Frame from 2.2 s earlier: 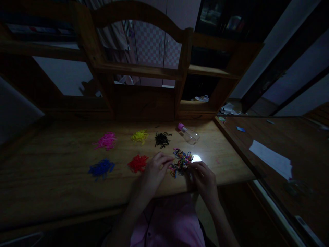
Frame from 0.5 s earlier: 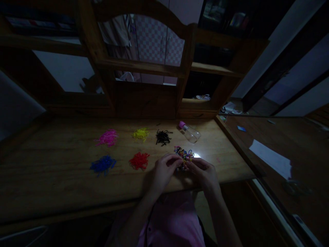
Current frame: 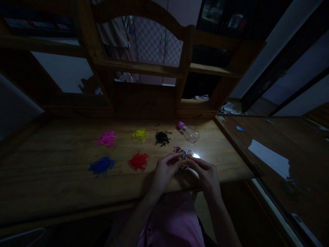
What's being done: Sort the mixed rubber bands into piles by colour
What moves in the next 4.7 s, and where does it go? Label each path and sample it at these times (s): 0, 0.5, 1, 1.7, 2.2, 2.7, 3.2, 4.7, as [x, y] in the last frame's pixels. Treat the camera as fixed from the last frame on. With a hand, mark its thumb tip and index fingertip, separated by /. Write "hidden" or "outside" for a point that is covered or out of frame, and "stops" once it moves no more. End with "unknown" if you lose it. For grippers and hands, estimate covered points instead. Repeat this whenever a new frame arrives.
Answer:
yellow rubber band: [185, 157] [180, 155] [142, 134] hidden hidden hidden hidden hidden
black rubber band: [157, 125] [157, 125] [157, 125] [159, 125] [161, 125] [167, 133] hidden hidden
left hand: [184, 161]/[185, 154] [174, 154]/[176, 155] [131, 136]/[135, 131] [139, 143]/[146, 141] [142, 140]/[149, 137] [157, 140]/[161, 136] [154, 135]/[159, 130] [177, 166]/[181, 165]
right hand: [190, 161]/[188, 158] [183, 158]/[180, 155] [145, 138]/[142, 134] [149, 126]/[144, 127] [162, 126]/[161, 127] [173, 134]/[167, 134] [193, 149]/[184, 147] [209, 160]/[203, 160]

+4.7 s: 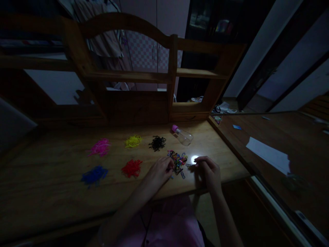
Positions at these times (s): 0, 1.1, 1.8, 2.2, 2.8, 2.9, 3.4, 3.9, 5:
yellow rubber band: hidden hidden [189, 167] [191, 164] [186, 158] [187, 157] [187, 155] [134, 141] hidden
left hand: [171, 170]/[174, 168] [171, 165]/[176, 165] [164, 175]/[166, 179] [163, 176]/[165, 180] [163, 177]/[166, 180] [163, 176]/[166, 180] [162, 177]/[166, 180] [161, 177]/[165, 180] [164, 175]/[171, 171]
right hand: [202, 161]/[197, 161] [200, 162]/[195, 162] [193, 169]/[194, 168] [193, 163]/[194, 164] [191, 159]/[188, 159] [190, 159]/[189, 159] [189, 155]/[189, 155] [136, 140]/[136, 139] [194, 175]/[192, 174]

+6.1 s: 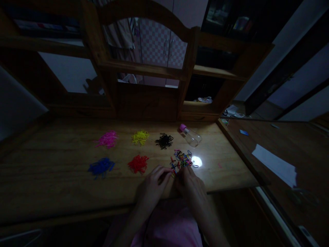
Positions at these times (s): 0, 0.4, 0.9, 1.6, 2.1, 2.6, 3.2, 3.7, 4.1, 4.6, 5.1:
blue rubber band: [184, 169] [188, 170] [201, 167] [195, 162] [180, 147] [101, 158] hidden hidden hidden hidden hidden
left hand: [170, 173]/[173, 173] [169, 174]/[174, 174] [170, 174]/[174, 175] [169, 174]/[174, 174] [169, 173]/[174, 173] [166, 178]/[170, 178] [168, 170]/[173, 170] [172, 167]/[174, 166] [173, 164]/[174, 166] [173, 159]/[177, 158] unknown
right hand: [181, 178]/[181, 176] [188, 180]/[183, 174] [204, 170]/[203, 169] [197, 169]/[196, 168] [183, 152]/[181, 149] [99, 162]/[105, 161] [199, 148]/[198, 150] [203, 157]/[200, 158] [192, 166]/[189, 161] [193, 162]/[190, 162] [196, 157]/[195, 151]

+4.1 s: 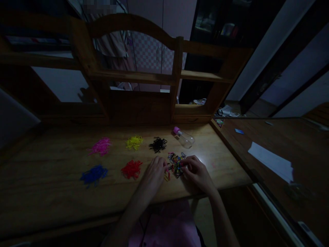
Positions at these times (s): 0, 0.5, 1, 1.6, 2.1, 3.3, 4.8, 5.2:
blue rubber band: hidden hidden hidden hidden hidden [172, 153] [179, 162] [176, 163]
red rubber band: hidden hidden hidden hidden hidden hidden [183, 163] [190, 158]
left hand: [166, 167]/[167, 169] [166, 162]/[170, 161] unknown
right hand: [185, 168]/[182, 163] [186, 164]/[183, 164] [189, 158]/[188, 152] [187, 161]/[185, 158] [188, 161]/[186, 158] [189, 160]/[186, 158] [185, 165]/[183, 163] [193, 158]/[192, 160]

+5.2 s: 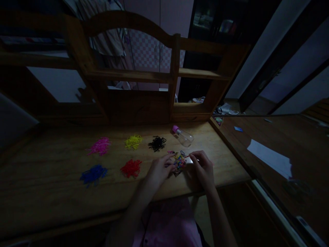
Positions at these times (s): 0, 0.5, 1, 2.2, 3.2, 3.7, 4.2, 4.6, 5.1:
blue rubber band: [175, 161] [96, 164] hidden hidden hidden hidden hidden hidden hidden
red rubber band: [188, 156] [155, 160] hidden hidden hidden hidden hidden hidden hidden
left hand: [174, 165]/[175, 155] [92, 163]/[97, 158] unknown
right hand: [192, 156]/[191, 158] [161, 161]/[158, 161] [171, 157]/[168, 156] [195, 161]/[192, 161] [196, 161]/[193, 161] [196, 161]/[193, 161] [196, 161]/[193, 161] [190, 153]/[188, 153] [183, 149]/[181, 150]

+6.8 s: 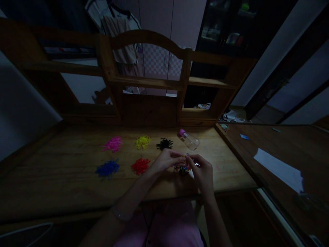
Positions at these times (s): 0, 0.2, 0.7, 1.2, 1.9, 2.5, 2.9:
yellow rubber band: [185, 157] [185, 158] [148, 140] hidden hidden hidden hidden
left hand: [188, 160]/[188, 158] [187, 159]/[186, 158] [151, 140]/[152, 138] [183, 167]/[184, 166] [152, 158]/[152, 154] [185, 168]/[186, 166] [178, 162]/[182, 157]
right hand: [189, 157]/[188, 158] [191, 158]/[190, 159] [196, 158]/[194, 159] [183, 164]/[181, 167] [201, 162]/[199, 163] [203, 164]/[200, 165] [203, 164]/[200, 165]

